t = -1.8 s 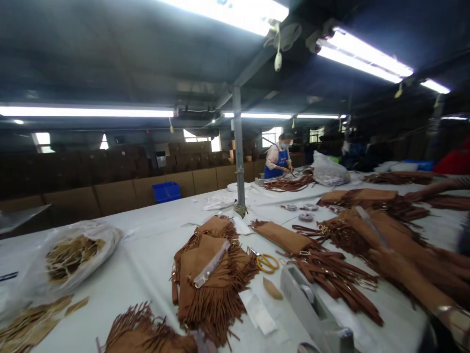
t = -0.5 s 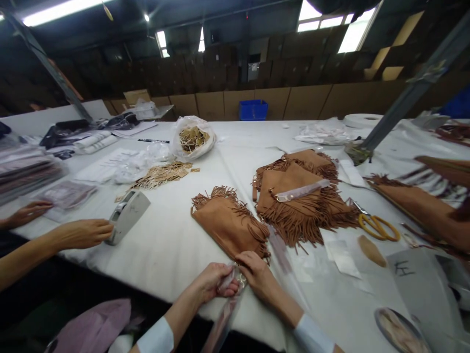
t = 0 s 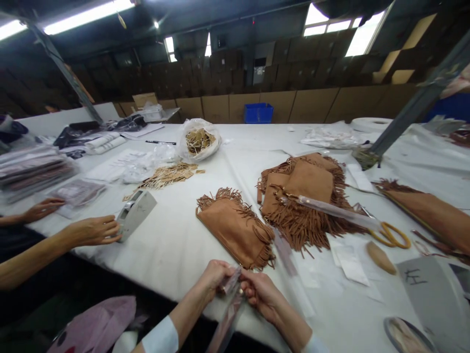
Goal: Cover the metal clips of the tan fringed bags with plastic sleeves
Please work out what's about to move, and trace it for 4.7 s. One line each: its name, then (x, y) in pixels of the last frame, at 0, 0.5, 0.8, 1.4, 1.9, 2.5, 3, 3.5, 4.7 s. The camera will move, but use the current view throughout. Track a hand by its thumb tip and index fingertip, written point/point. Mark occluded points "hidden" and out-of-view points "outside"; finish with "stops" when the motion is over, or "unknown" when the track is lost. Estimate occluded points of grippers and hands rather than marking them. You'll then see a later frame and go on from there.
left hand: (236, 270)/(233, 273) (236, 270)/(231, 270) (233, 271)/(230, 269) (238, 266)/(233, 274) (240, 268)/(233, 270) (234, 254)/(230, 265) (237, 259)/(233, 266) stops
right hand: (240, 267)/(239, 277) (237, 263)/(237, 274) (235, 264)/(241, 276) (238, 268)/(237, 274) (238, 267)/(237, 273) (234, 262)/(237, 275) (238, 261)/(235, 270) (237, 258)/(239, 265) (238, 255)/(238, 266)

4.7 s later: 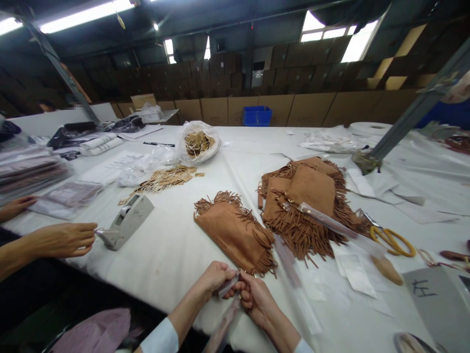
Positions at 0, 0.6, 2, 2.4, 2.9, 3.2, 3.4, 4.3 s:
left hand: (241, 269)/(233, 278) (234, 259)/(235, 280) (230, 270)/(229, 276) (233, 271)/(230, 279) (234, 270)/(231, 283) (229, 273)/(229, 282) (229, 274)/(232, 282) (222, 283)/(233, 275)
right hand: (238, 266)/(239, 277) (236, 268)/(240, 278) (233, 269)/(237, 284) (233, 269)/(236, 285) (232, 270)/(234, 286) (232, 270)/(232, 283) (230, 272)/(230, 281) (228, 272)/(229, 283)

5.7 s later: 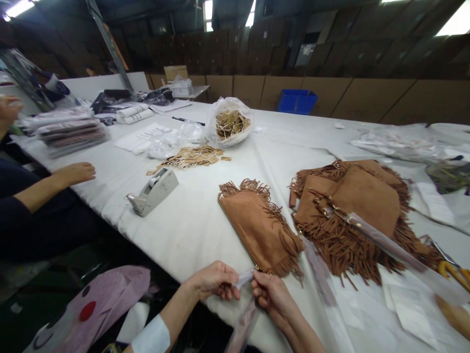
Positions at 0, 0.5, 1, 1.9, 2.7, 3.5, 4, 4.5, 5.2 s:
small clear plastic sleeve: (245, 279) (246, 282) (245, 287) (246, 289) (249, 277) (245, 282) (248, 277) (247, 274) (247, 284)
left hand: (241, 278)/(235, 286) (245, 293)/(239, 293) (247, 278)/(243, 290) (257, 286)/(247, 287) (261, 294)/(251, 278) (259, 276)/(249, 275) (262, 282)/(258, 280) (255, 271)/(253, 281) (259, 281)/(260, 277)
right hand: (251, 269)/(254, 281) (250, 270)/(253, 284) (251, 271)/(255, 285) (255, 267)/(256, 279) (257, 264)/(261, 284) (256, 269)/(261, 285) (258, 268)/(262, 287) (257, 273)/(259, 285) (256, 272)/(263, 285)

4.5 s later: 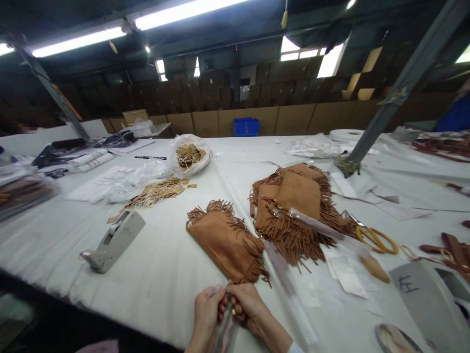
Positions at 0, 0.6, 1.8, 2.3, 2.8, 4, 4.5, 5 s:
small clear plastic sleeve: (218, 291) (219, 301) (228, 300) (224, 306) (221, 312) (219, 303) (217, 304) (221, 312)
right hand: (227, 286)/(229, 298) (227, 286)/(233, 297) (228, 298)/(236, 306) (235, 302)/(241, 308) (226, 290)/(233, 311) (220, 287)/(228, 300) (219, 284)/(231, 298) unknown

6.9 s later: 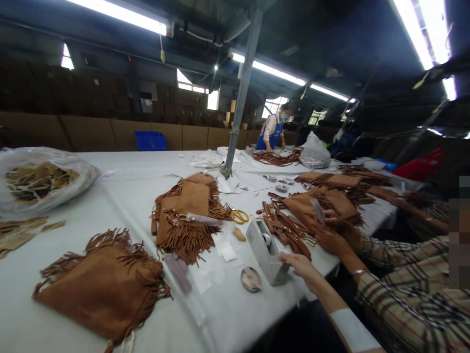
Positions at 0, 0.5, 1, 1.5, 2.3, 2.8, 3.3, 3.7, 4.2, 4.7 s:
tan fringed bag with strap: hidden hidden (100, 293) (94, 287) (100, 282) (98, 287) (106, 281) (98, 283) (102, 284) (97, 283)
small clear plastic sleeve: hidden hidden outside outside outside outside (97, 345) outside outside outside
piece of clear tape: (276, 260) (294, 272) (295, 288) (107, 347) outside hidden hidden hidden hidden hidden
right hand: (281, 252)/(279, 260) (290, 265)/(290, 270) (295, 293)/(297, 305) (105, 347)/outside (99, 347)/outside outside (121, 324)/(117, 342) outside outside (84, 350)/(96, 342)

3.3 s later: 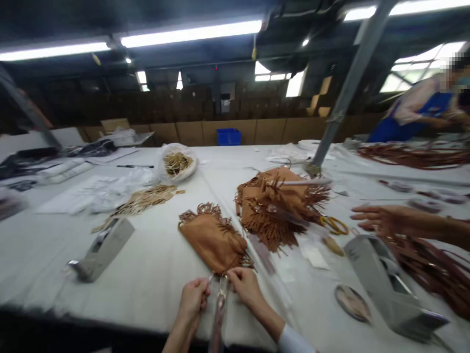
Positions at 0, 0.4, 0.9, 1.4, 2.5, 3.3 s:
small clear plastic sleeve: (211, 280) (207, 291) (207, 294) (206, 289) (208, 301) (206, 301)
left hand: (200, 276)/(203, 278) (202, 277)/(202, 274) (202, 288)/(206, 296) (208, 280)/(210, 282) (206, 297)/(202, 313) (185, 268)/(184, 274)
right hand: (225, 275)/(223, 286) (203, 282)/(204, 288) (204, 280)/(205, 287) (207, 278)/(209, 278) (204, 279)/(207, 285) (249, 289)/(248, 286)

